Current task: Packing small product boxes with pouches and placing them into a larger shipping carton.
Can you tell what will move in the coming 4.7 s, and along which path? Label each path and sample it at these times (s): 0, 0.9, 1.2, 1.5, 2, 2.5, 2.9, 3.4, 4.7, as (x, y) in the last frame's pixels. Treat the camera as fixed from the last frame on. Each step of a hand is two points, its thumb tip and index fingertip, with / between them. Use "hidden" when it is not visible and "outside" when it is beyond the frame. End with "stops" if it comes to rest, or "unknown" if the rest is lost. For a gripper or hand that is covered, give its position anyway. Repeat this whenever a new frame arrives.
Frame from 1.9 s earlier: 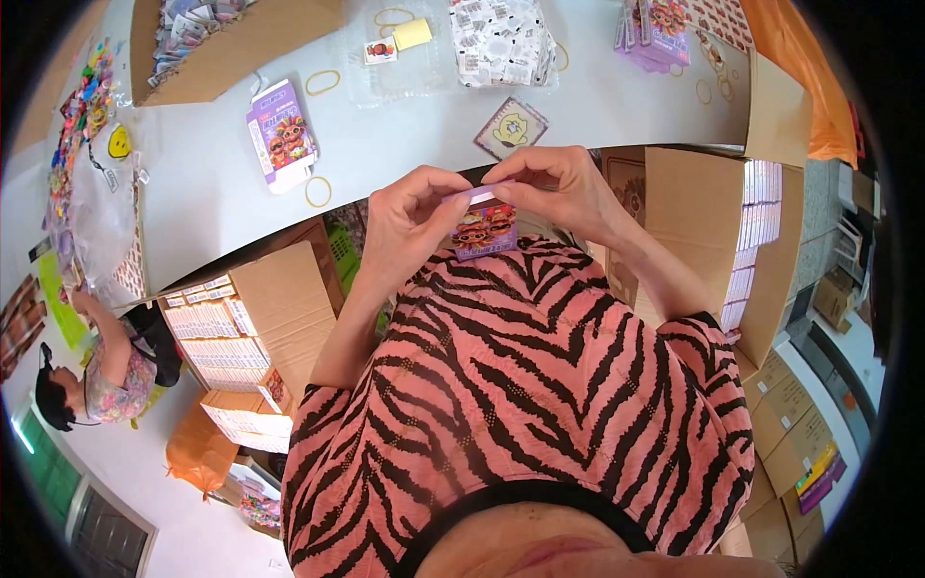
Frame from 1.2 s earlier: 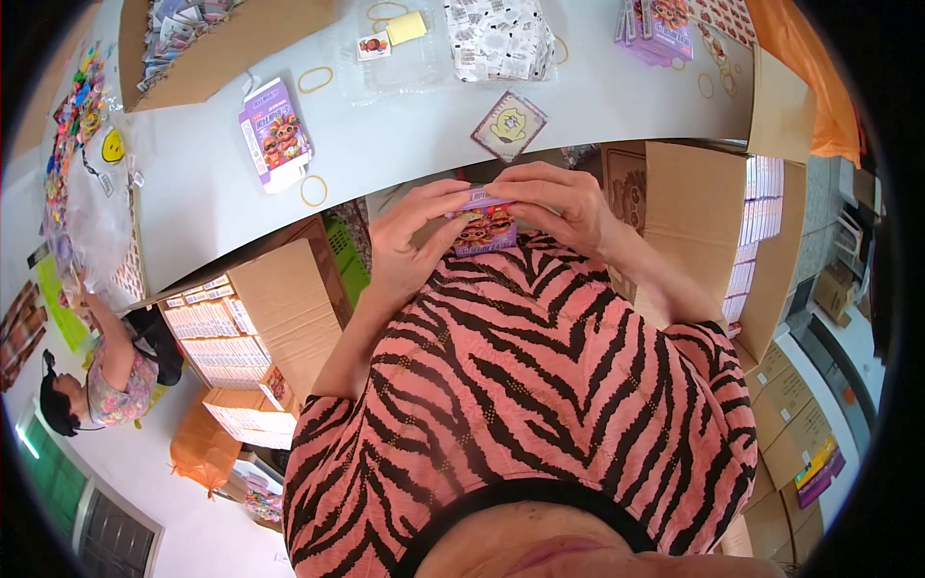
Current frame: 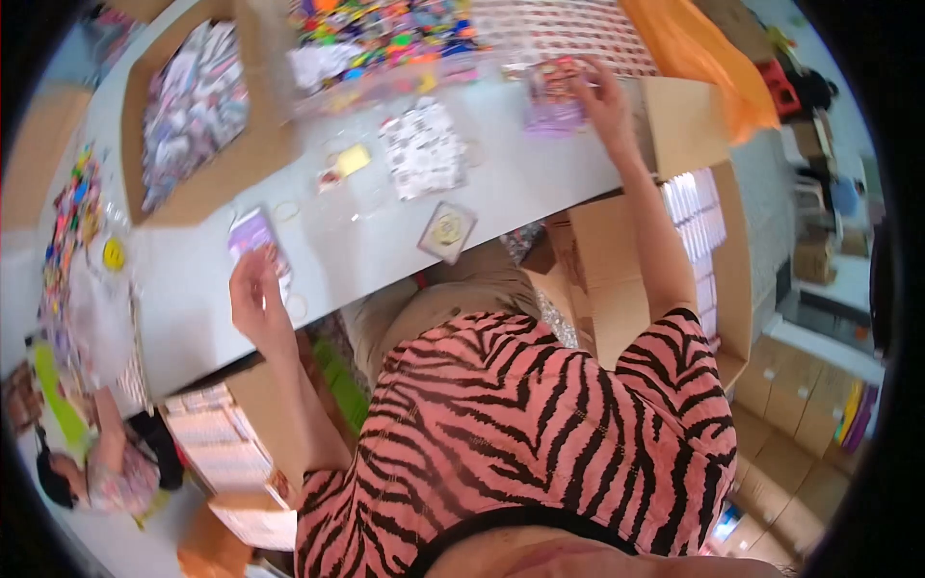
purple cartoon product box: (257, 243) (247, 254) (227, 261) (300, 300) (393, 307) (397, 241) (378, 234) (374, 253) (417, 324)
left hand: (270, 269)/(255, 253) (286, 244)/(230, 246) (265, 246)/(219, 246) (307, 289)/(320, 214) (390, 297)/(430, 227) (454, 261)/(364, 202) (427, 240)/(369, 211) (429, 243)/(350, 209) (420, 302)/(410, 272)
right hand: (573, 83)/(582, 57) (587, 86)/(594, 60) (539, 106)/(536, 75) (396, 183)/(371, 157) (401, 227)/(374, 211) (403, 187)/(400, 181) (432, 221)/(420, 181) (416, 238)/(405, 212) (454, 287)/(431, 278)

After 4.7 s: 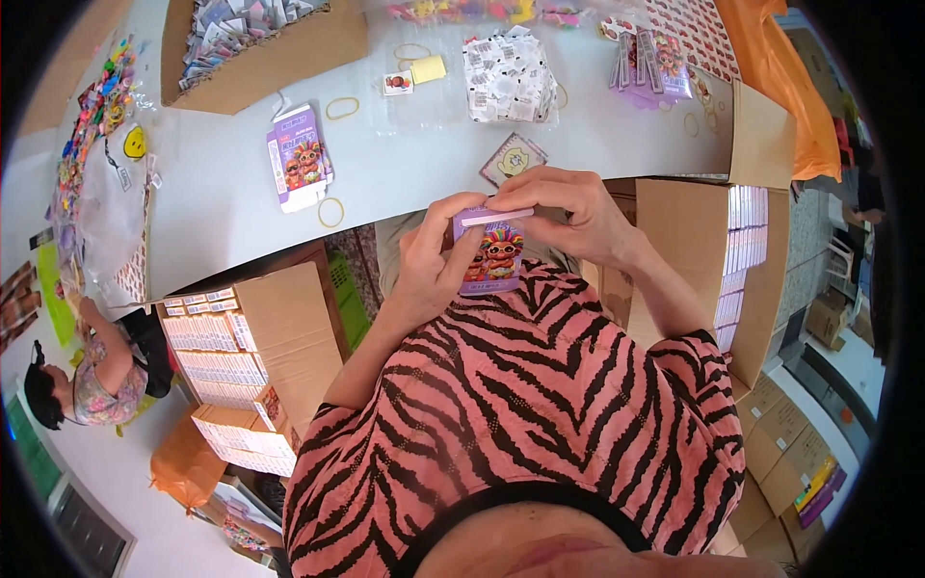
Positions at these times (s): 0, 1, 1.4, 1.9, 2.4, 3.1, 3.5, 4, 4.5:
purple cartoon product box: (488, 250) (493, 257) (491, 255) (485, 253) (482, 237) (474, 207) (441, 205) (369, 189) (367, 178)
left hand: (476, 231)/(472, 196) (476, 217)/(473, 210) (474, 246)/(473, 214) (459, 239)/(456, 213) (449, 214)/(441, 189) (493, 252)/(474, 176) (470, 235)/(448, 180) (394, 196)/(378, 169) (384, 182)/(357, 150)
right hand: (519, 223)/(498, 207) (510, 224)/(502, 214) (522, 240)/(501, 218) (515, 247)/(492, 221) (507, 216)/(489, 188) (486, 217)/(475, 174) (455, 221)/(441, 187) (458, 81)/(442, 66) (443, 75)/(423, 57)

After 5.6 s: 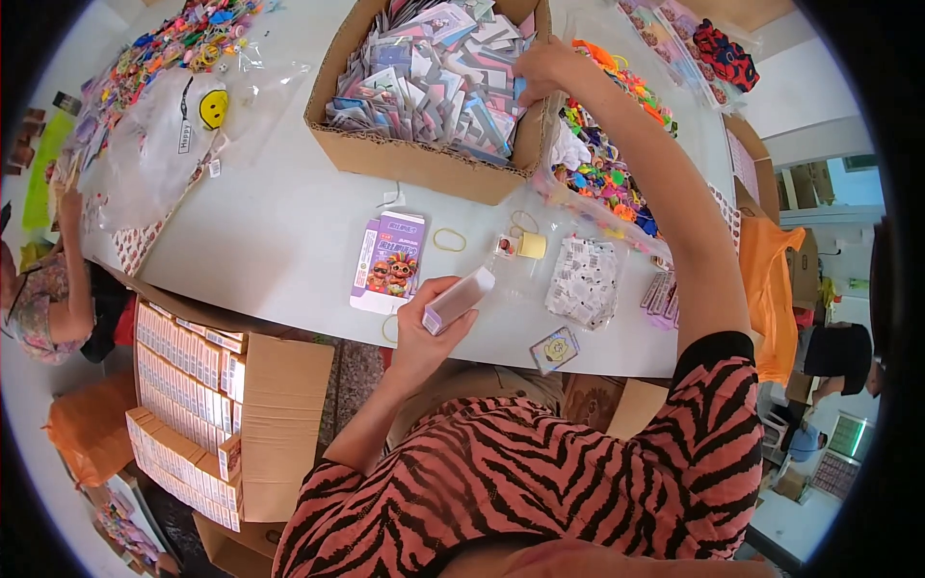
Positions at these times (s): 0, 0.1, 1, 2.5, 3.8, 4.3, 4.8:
purple cartoon product box: (457, 302) (457, 301) (457, 305) (504, 340) (459, 331) (500, 326) (500, 335)
blue flat pouch: hidden hidden (487, 85) (508, 328) (460, 320) (503, 314) (503, 324)
left hand: (470, 315)/(458, 286) (471, 315)/(459, 285) (472, 321)/(461, 293) (521, 367)/(524, 332) (478, 351)/(473, 321) (512, 348)/(510, 322) (513, 358)/(510, 331)
right hand: (525, 105)/(530, 82) (525, 107)/(527, 84) (485, 95)/(486, 94) (575, 335)/(575, 326) (523, 234)/(529, 230) (541, 332)/(538, 323) (598, 260)/(602, 251)

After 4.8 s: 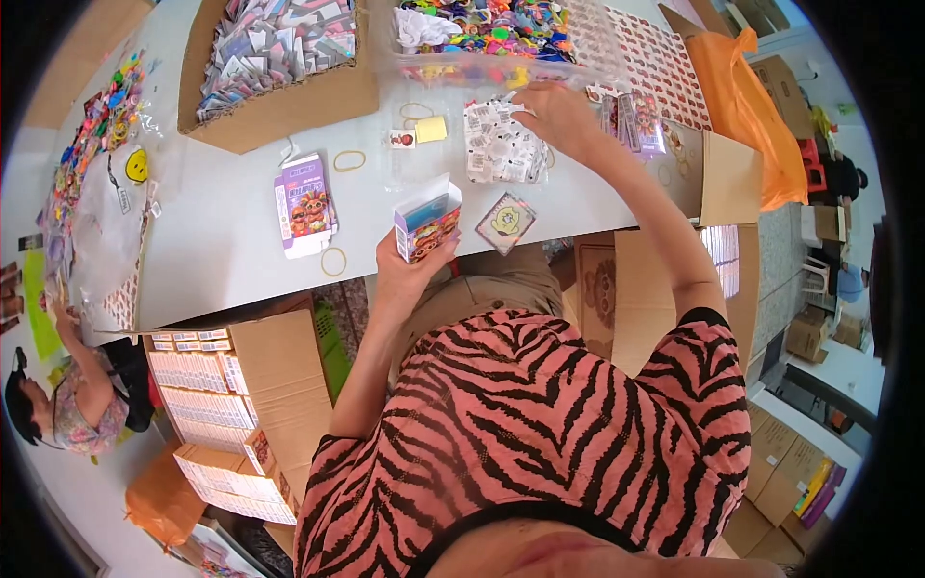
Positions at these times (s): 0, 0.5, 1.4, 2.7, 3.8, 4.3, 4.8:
purple cartoon product box: (428, 225) (426, 227) (460, 191) (475, 193) (454, 202) (462, 224) (472, 238)
blue flat pouch: (426, 214) (425, 214) (460, 174) (471, 174) (447, 182) (454, 198) (465, 205)
small white sachet: hidden (501, 107) (511, 105) (493, 155) hidden hidden hidden
left hand: (449, 243)/(441, 219) (447, 245)/(439, 221) (481, 213)/(473, 193) (499, 217)/(492, 194) (486, 224)/(482, 193) (487, 241)/(487, 208) (465, 256)/(419, 197)
right hand: (517, 117)/(518, 106) (503, 121)/(507, 112) (515, 122)/(528, 137) (509, 152)/(491, 144) (507, 188)/(492, 157) (493, 217)/(483, 175) (501, 219)/(488, 194)

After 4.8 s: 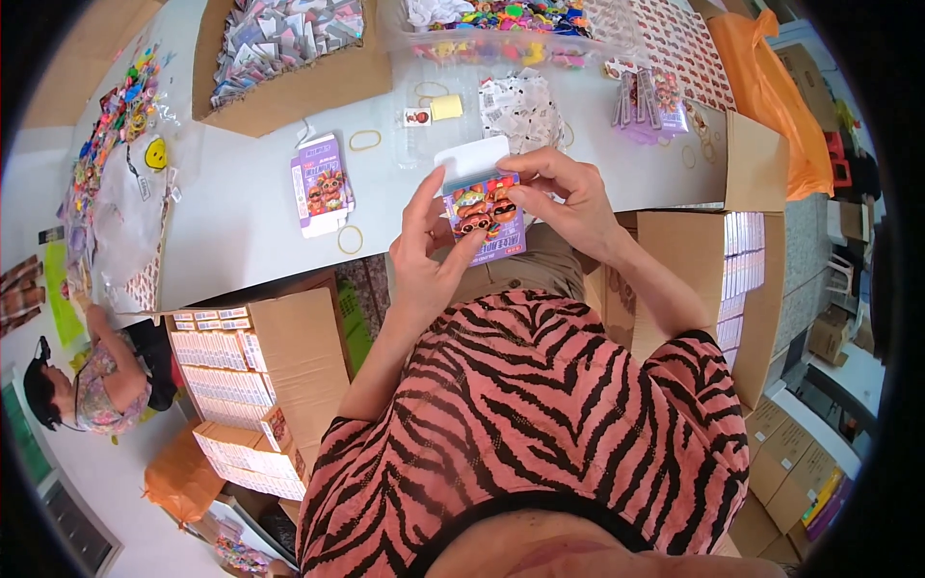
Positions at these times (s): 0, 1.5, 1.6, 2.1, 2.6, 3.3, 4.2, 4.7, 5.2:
purple cartoon product box: (484, 214) (482, 286) stops
left hand: (478, 232)/(430, 173) (462, 279)/(462, 263) (454, 277)/(457, 262) (459, 267)/(460, 259) (453, 280)/(459, 269) (457, 288)/(458, 268) (456, 279)/(457, 260) stops
right hand: (514, 194)/(500, 169) (503, 276)/(491, 262) (501, 270)/(489, 259) (499, 260)/(492, 258) (509, 268)/(493, 259) (507, 276)/(489, 257) (507, 259)/(495, 250) stops

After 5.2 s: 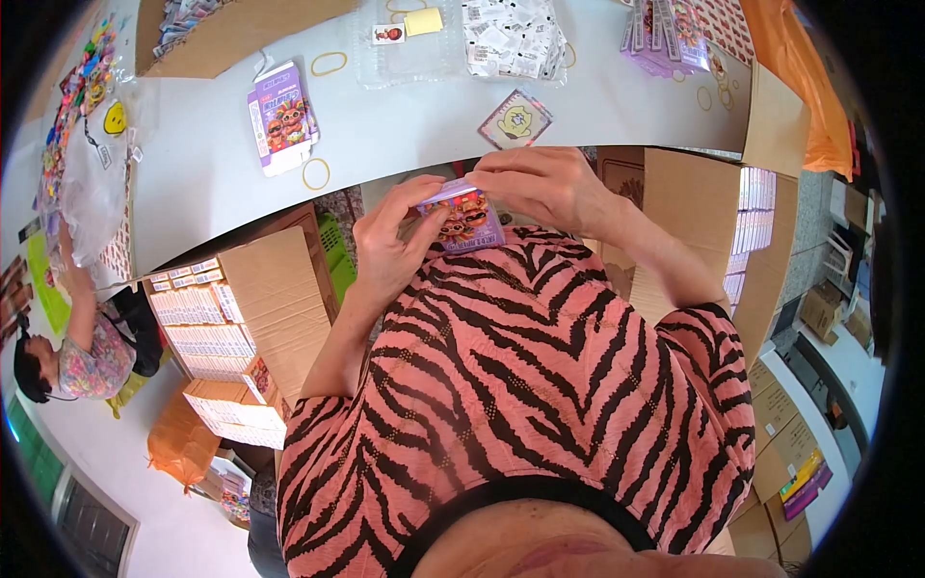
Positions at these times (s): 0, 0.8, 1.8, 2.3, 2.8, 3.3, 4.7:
purple cartoon product box: (465, 217) (469, 218) (458, 220) (461, 219) (472, 221) (469, 208) (681, 17)
left hand: (442, 211)/(435, 185) (454, 208)/(454, 181) (454, 193)/(450, 179) (453, 203)/(450, 188) (453, 208)/(455, 193) (455, 201)/(463, 181) (648, 29)/outside
right hand: (496, 195)/(478, 182) (478, 211)/(467, 174) (474, 223)/(466, 179) (476, 221)/(466, 176) (479, 216)/(464, 185) (478, 211)/(471, 167) (700, 23)/(700, 9)

